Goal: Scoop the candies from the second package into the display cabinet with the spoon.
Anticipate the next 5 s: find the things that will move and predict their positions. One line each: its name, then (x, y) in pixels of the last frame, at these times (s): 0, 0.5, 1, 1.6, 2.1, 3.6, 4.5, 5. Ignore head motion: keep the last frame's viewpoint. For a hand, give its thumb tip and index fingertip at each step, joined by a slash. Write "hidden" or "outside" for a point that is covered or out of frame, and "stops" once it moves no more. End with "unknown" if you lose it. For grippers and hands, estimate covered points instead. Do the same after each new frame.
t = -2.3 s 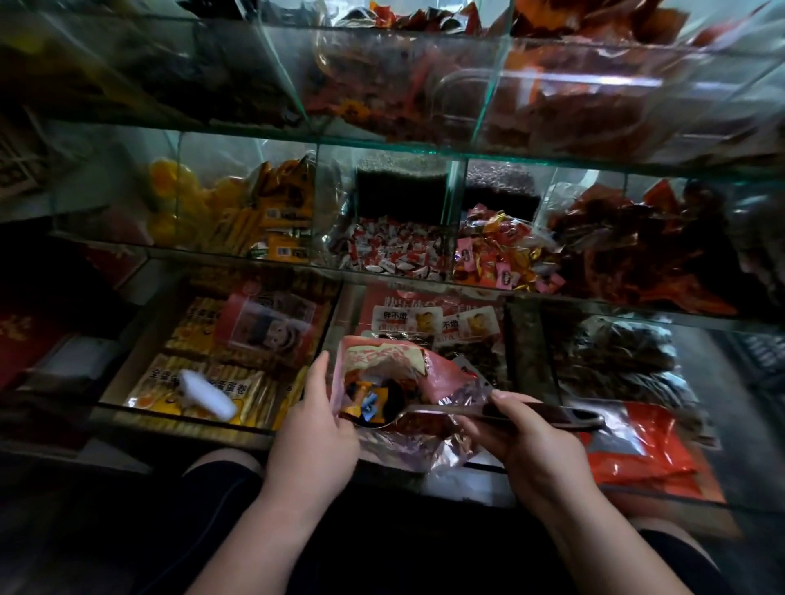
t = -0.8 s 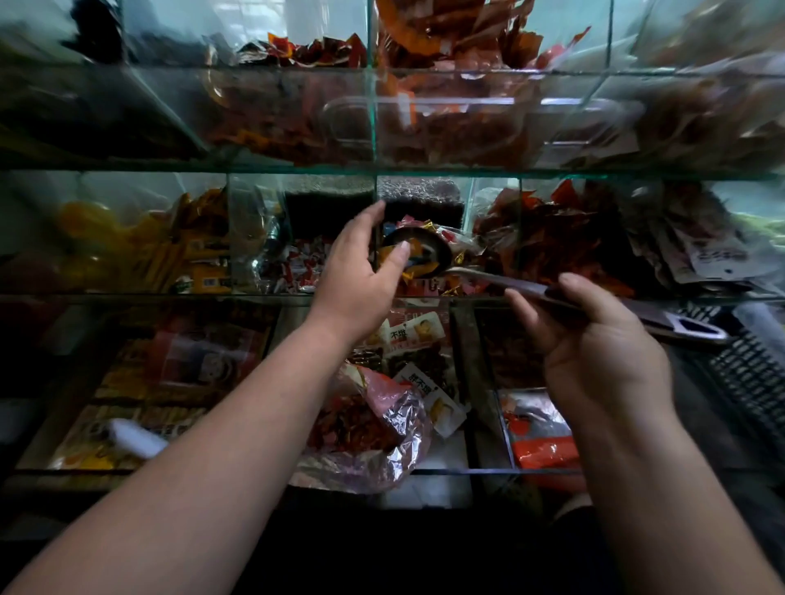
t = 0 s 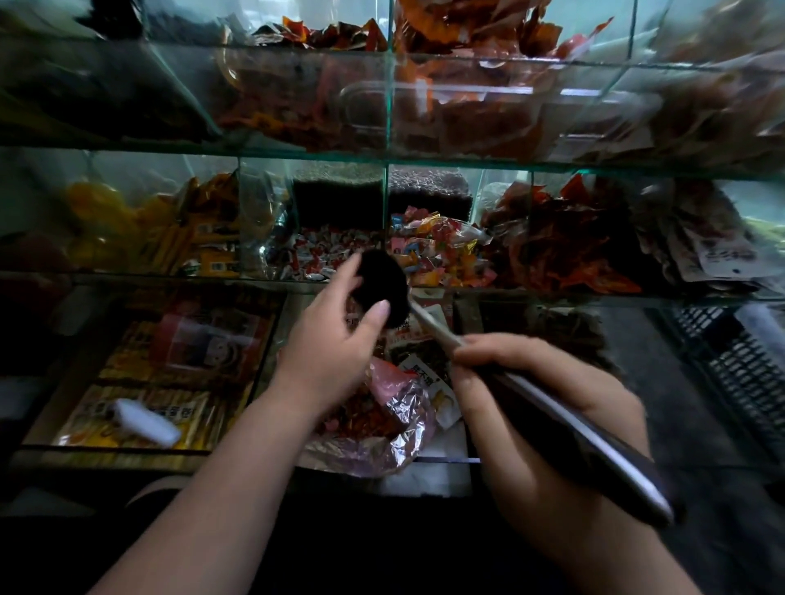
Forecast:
metal spoon with dark handle: (485, 366) (376, 424) (413, 404) (429, 401) (489, 403) (527, 382) (392, 401) (437, 402)
pink foil candy bag: (374, 420) (346, 401) (345, 408) (351, 403) (378, 418) (378, 418) (329, 413) (355, 411)
left hand: (381, 302)/(356, 252) (292, 413)/(299, 388) (294, 408)/(300, 368) (315, 382)/(317, 362) (361, 381)/(353, 361) (336, 349)/(318, 310) (270, 422)/(270, 361) (309, 393)/(319, 360)
right hand: (450, 394)/(454, 367) (371, 446)/(365, 431) (393, 419)/(395, 416) (426, 390)/(426, 386) (464, 413)/(478, 394) (502, 390)/(487, 383) (367, 398)/(367, 399) (437, 391)/(435, 394)

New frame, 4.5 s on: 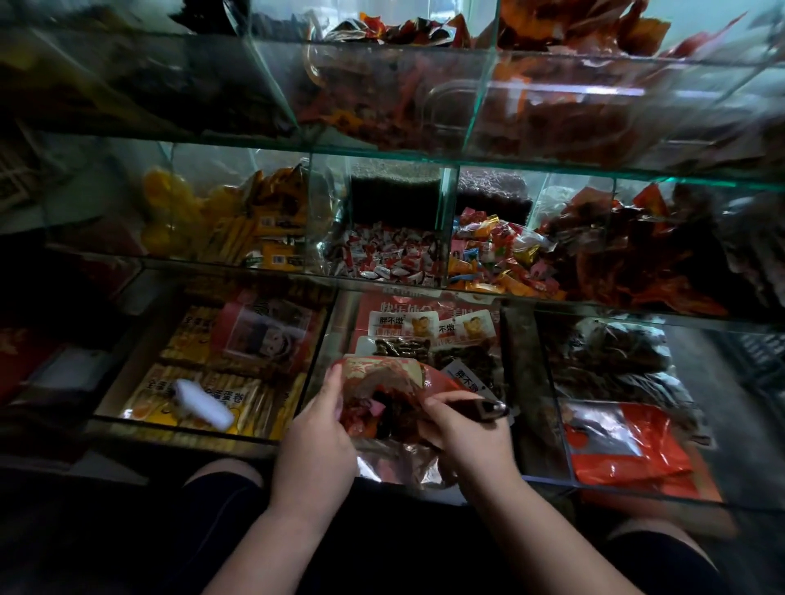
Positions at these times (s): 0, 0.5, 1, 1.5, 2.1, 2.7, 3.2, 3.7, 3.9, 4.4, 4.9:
metal spoon with dark handle: (451, 410) (502, 416) (562, 441) (670, 349) (608, 324) (463, 432) (413, 420) (448, 409) (470, 402) (548, 421) (614, 406)
pink foil candy bag: (392, 417) (428, 420) (439, 425) (439, 425) (439, 425) (396, 411) (381, 404) (393, 410) (405, 408) (439, 423) (439, 423)
left hand: (328, 418)/(331, 358) (375, 395)/(385, 363) (425, 385)/(407, 366) (494, 272)/(468, 241) (502, 304)/(459, 252) (351, 416)/(342, 381) (329, 405)/(348, 394) (326, 402)/(336, 379) (335, 392)/(329, 360) (431, 379)/(404, 348) (434, 345)/(415, 328)
right hand: (425, 404)/(427, 405) (502, 405)/(501, 408) (506, 443)/(511, 437) (704, 329)/(705, 338) (589, 358)/(581, 329) (445, 442)/(438, 435) (395, 423)/(393, 430) (451, 399)/(449, 403) (478, 391)/(478, 393) (524, 420)/(529, 406) (599, 411)/(597, 391)

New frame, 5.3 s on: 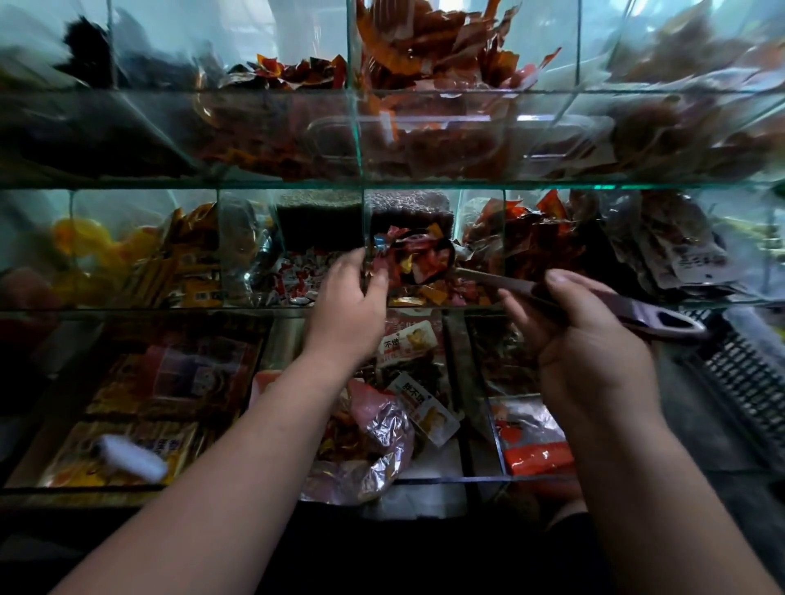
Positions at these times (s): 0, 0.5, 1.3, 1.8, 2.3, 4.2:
metal spoon with dark handle: (540, 292) (448, 301) (365, 431) (399, 402) (376, 417) (536, 408)
pink foil candy bag: (356, 439) (356, 439) (333, 410) (356, 414) (335, 412) (402, 436)
left hand: (381, 265)/(362, 243) (398, 290)/(369, 260) (278, 451)/(269, 373) (318, 401)/(315, 365) (294, 418)/(304, 381) (402, 339)/(400, 315)
right hand: (542, 276)/(545, 278) (442, 317)/(437, 303) (357, 470)/(349, 454) (394, 411)/(385, 408) (371, 424)/(360, 424) (516, 414)/(524, 401)

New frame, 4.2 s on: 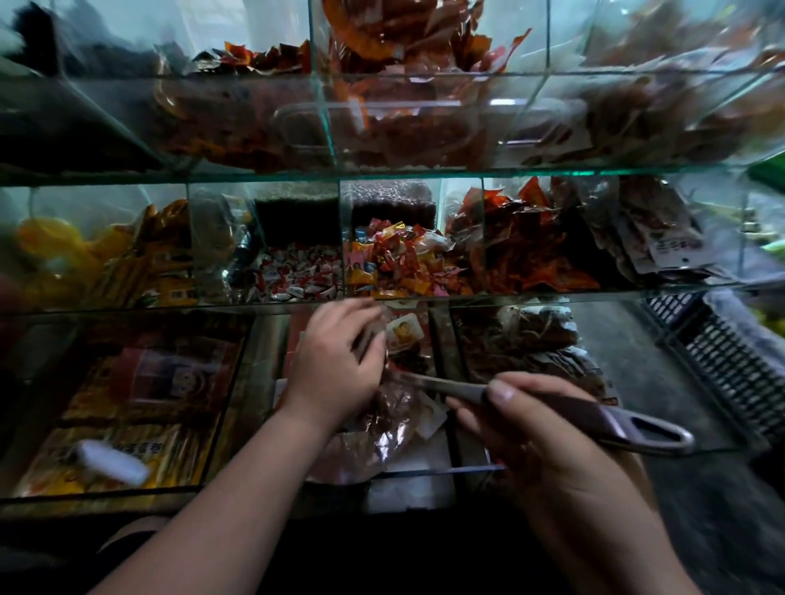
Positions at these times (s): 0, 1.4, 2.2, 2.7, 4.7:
metal spoon with dark handle: (509, 397) (425, 423) (372, 410) (429, 413) (465, 409)
pink foil candy bag: (374, 432) (347, 431) (317, 417) (344, 433) (344, 433)
left hand: (381, 333)/(379, 308) (294, 412)/(283, 368) (258, 398)/(266, 380) (336, 413)/(341, 391) (288, 371)/(274, 327)
right hand: (489, 405)/(497, 392) (403, 421)/(392, 442) (373, 403)/(371, 403) (429, 409)/(432, 403) (443, 436)/(433, 453)

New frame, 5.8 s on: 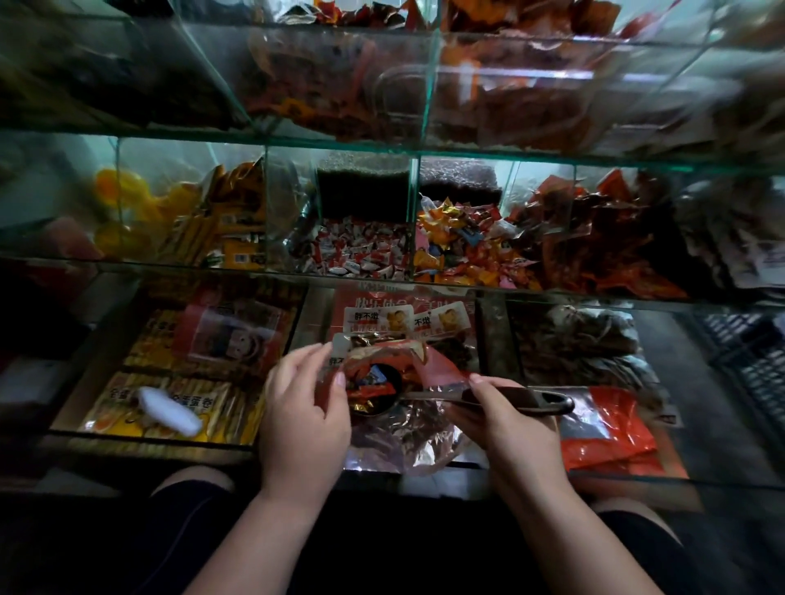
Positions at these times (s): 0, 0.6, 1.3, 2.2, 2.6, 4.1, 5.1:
metal spoon with dark handle: (460, 396) (566, 437) (625, 278) (535, 387) (495, 437) (420, 396) (540, 434)
pink foil candy bag: (405, 407) (423, 415) (423, 415) (423, 415) (409, 409) (388, 400) (416, 408)
left hand: (329, 370)/(329, 344) (421, 383)/(404, 353) (432, 243)/(404, 227) (450, 276)/(404, 220) (352, 398)/(336, 351) (323, 384)/(321, 351) (413, 389)/(392, 387)
right hand: (469, 377)/(465, 381) (556, 450)/(537, 416) (636, 265)/(647, 266) unknown

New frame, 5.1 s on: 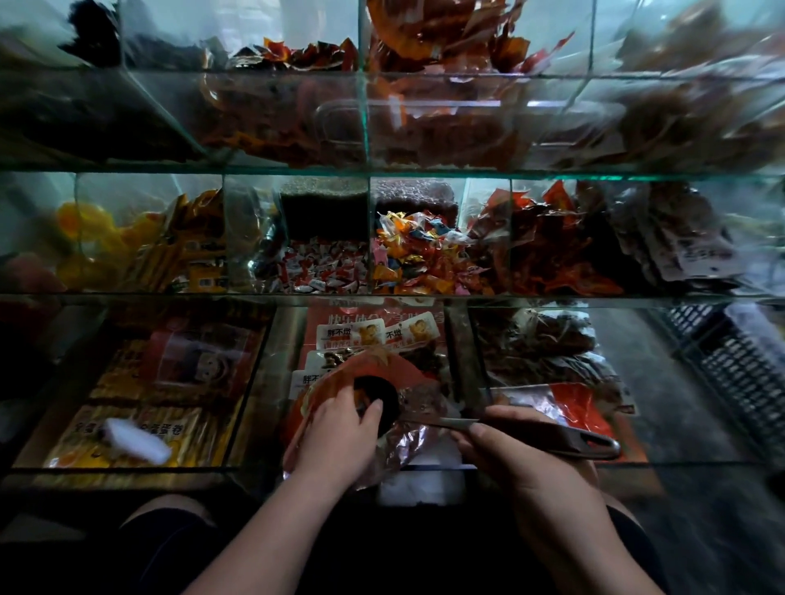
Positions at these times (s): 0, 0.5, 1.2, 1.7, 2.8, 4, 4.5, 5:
metal spoon with dark handle: (485, 426) (554, 407) (441, 244) (519, 407) (397, 408) (532, 286) (478, 303) (467, 450)
pink foil candy bag: (380, 415) (388, 424) (388, 424) (388, 424) (361, 414) (377, 420) (377, 420) (374, 414)
left hand: (376, 397)/(358, 397) (400, 352)/(391, 323) (381, 329)/(343, 279) (331, 362)/(310, 329) (290, 398)/(291, 378) (381, 279)/(349, 254) (385, 305)/(348, 269) (327, 421)/(311, 365)
right hand: (464, 438)/(478, 414) (565, 407)/(564, 405) (442, 277)/(435, 253) (502, 413)/(490, 450) (400, 395)/(397, 398) (542, 278)/(546, 276) (466, 312)/(459, 338) (450, 451)/(443, 467)

